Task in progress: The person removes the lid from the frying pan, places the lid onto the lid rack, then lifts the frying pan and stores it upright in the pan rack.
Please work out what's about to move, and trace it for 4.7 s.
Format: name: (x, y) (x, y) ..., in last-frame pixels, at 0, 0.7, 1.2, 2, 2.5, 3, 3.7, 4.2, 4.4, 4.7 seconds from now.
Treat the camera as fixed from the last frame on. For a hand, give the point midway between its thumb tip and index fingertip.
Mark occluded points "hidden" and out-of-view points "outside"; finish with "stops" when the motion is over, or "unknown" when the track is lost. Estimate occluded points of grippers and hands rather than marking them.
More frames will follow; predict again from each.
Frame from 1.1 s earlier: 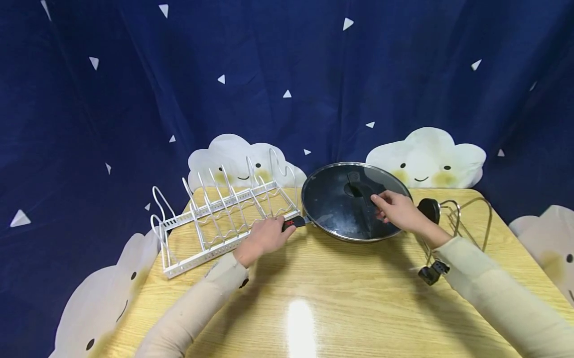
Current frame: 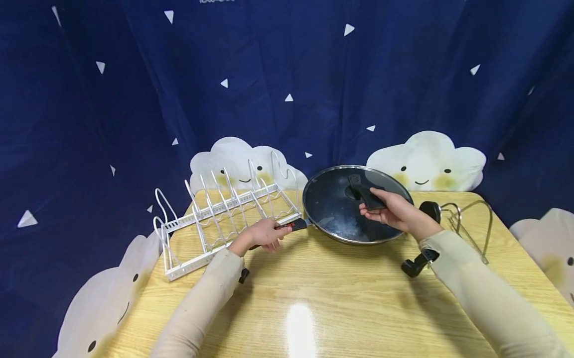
glass lid with black handle: (357, 202) (357, 201) (357, 202) (356, 202) (356, 202) (358, 197) (371, 187) (391, 181) (402, 179) (420, 173)
left hand: (289, 234) (288, 236) (288, 236) (288, 237) (288, 236) (288, 236) (304, 207) (335, 206) (344, 208) (356, 213)
right hand: (368, 193) (363, 188) (360, 190) (361, 190) (361, 190) (361, 188) (369, 185) (384, 185) (392, 184) (406, 183)

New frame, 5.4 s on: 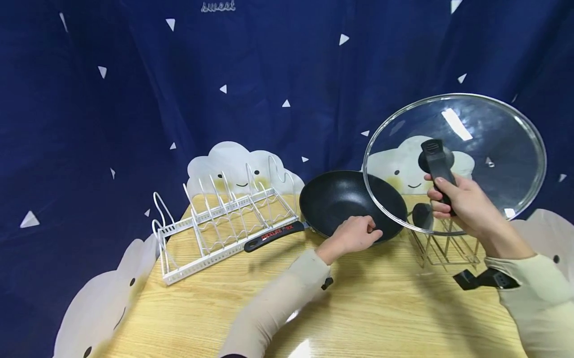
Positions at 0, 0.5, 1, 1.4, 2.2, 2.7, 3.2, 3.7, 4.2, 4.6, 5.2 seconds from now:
glass lid with black handle: (453, 164) (480, 157) (503, 152) (511, 153) (526, 165) (521, 174) (513, 188) (502, 198) (488, 203) (482, 204) (477, 206)
left hand: (380, 231) (405, 228) (417, 217) (423, 214) (437, 216) (434, 215) (430, 215) stops
right hand: (431, 176) (448, 173) (463, 172) (468, 173) (480, 183) (479, 195) (475, 207) (466, 216) (454, 219) (448, 219) (442, 220)

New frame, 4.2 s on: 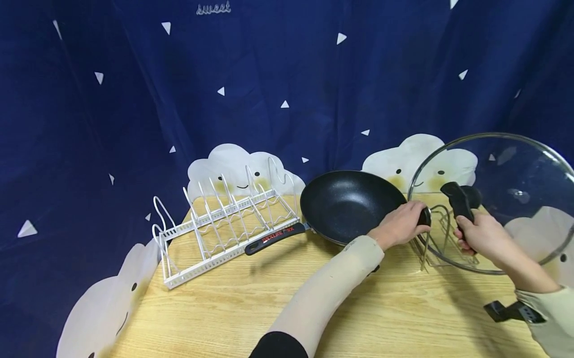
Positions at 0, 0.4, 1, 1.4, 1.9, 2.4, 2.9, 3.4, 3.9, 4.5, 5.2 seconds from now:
glass lid with black handle: (491, 202) (486, 203) (480, 205) stops
left hand: (431, 216) (431, 216) (430, 216) (431, 218) (431, 217) (430, 218) (430, 215) (402, 212) (355, 216) (308, 226) (283, 227)
right hand: (457, 218) (451, 218) (445, 220) (442, 217) (440, 219) (439, 218) (443, 216) (450, 206) (436, 207) (376, 231) (330, 243)

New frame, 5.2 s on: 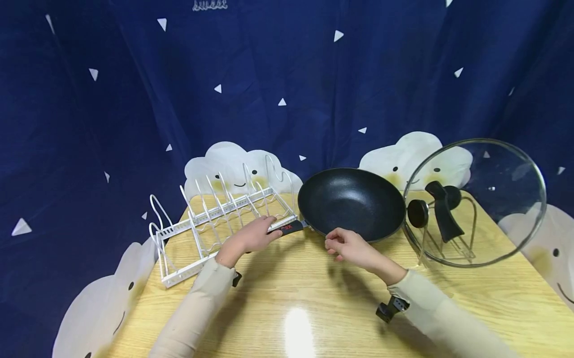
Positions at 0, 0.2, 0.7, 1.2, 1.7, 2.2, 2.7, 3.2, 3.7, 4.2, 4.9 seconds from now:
left hand: (282, 225) (278, 227) (269, 229) (269, 233) (274, 237) (277, 240) (284, 247) (293, 255) (302, 260) (312, 266) (330, 273)
right hand: (328, 240) (317, 241) (298, 236) (295, 229) (290, 224) (291, 225) (294, 230) (298, 236) (304, 240) (313, 243) (323, 246)

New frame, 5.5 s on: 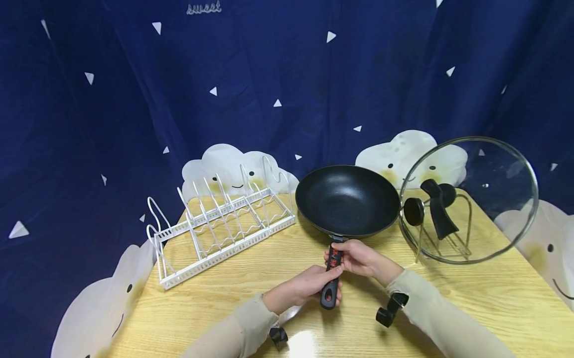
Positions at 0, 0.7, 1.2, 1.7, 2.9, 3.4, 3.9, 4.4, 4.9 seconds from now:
black frying pan: (347, 200) (346, 200) (346, 200) (347, 201) (349, 188) (349, 174) (357, 158) (356, 149) (349, 136)
left hand: (345, 278) (359, 279) (362, 275) (361, 274) (362, 276) (361, 271) (356, 263) (357, 260) (356, 266)
right hand: (331, 248) (339, 249) (341, 246) (341, 245) (340, 239) (340, 231) (341, 218) (336, 218) (329, 220)

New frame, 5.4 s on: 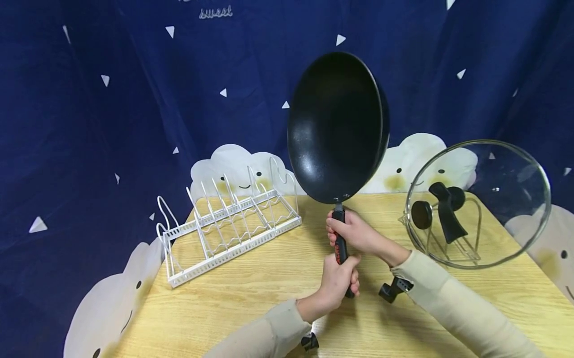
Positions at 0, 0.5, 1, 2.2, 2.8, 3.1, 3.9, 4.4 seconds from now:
black frying pan: (338, 129) (317, 133) (297, 135) (268, 153) (266, 166) (266, 171) (266, 180) (265, 178)
left hand: (360, 264) (357, 265) (346, 262) (324, 263) (321, 265) (321, 263) (319, 264) (317, 257)
right hand: (329, 223) (323, 228) (312, 228) (288, 233) (289, 237) (290, 240) (288, 243) (284, 237)

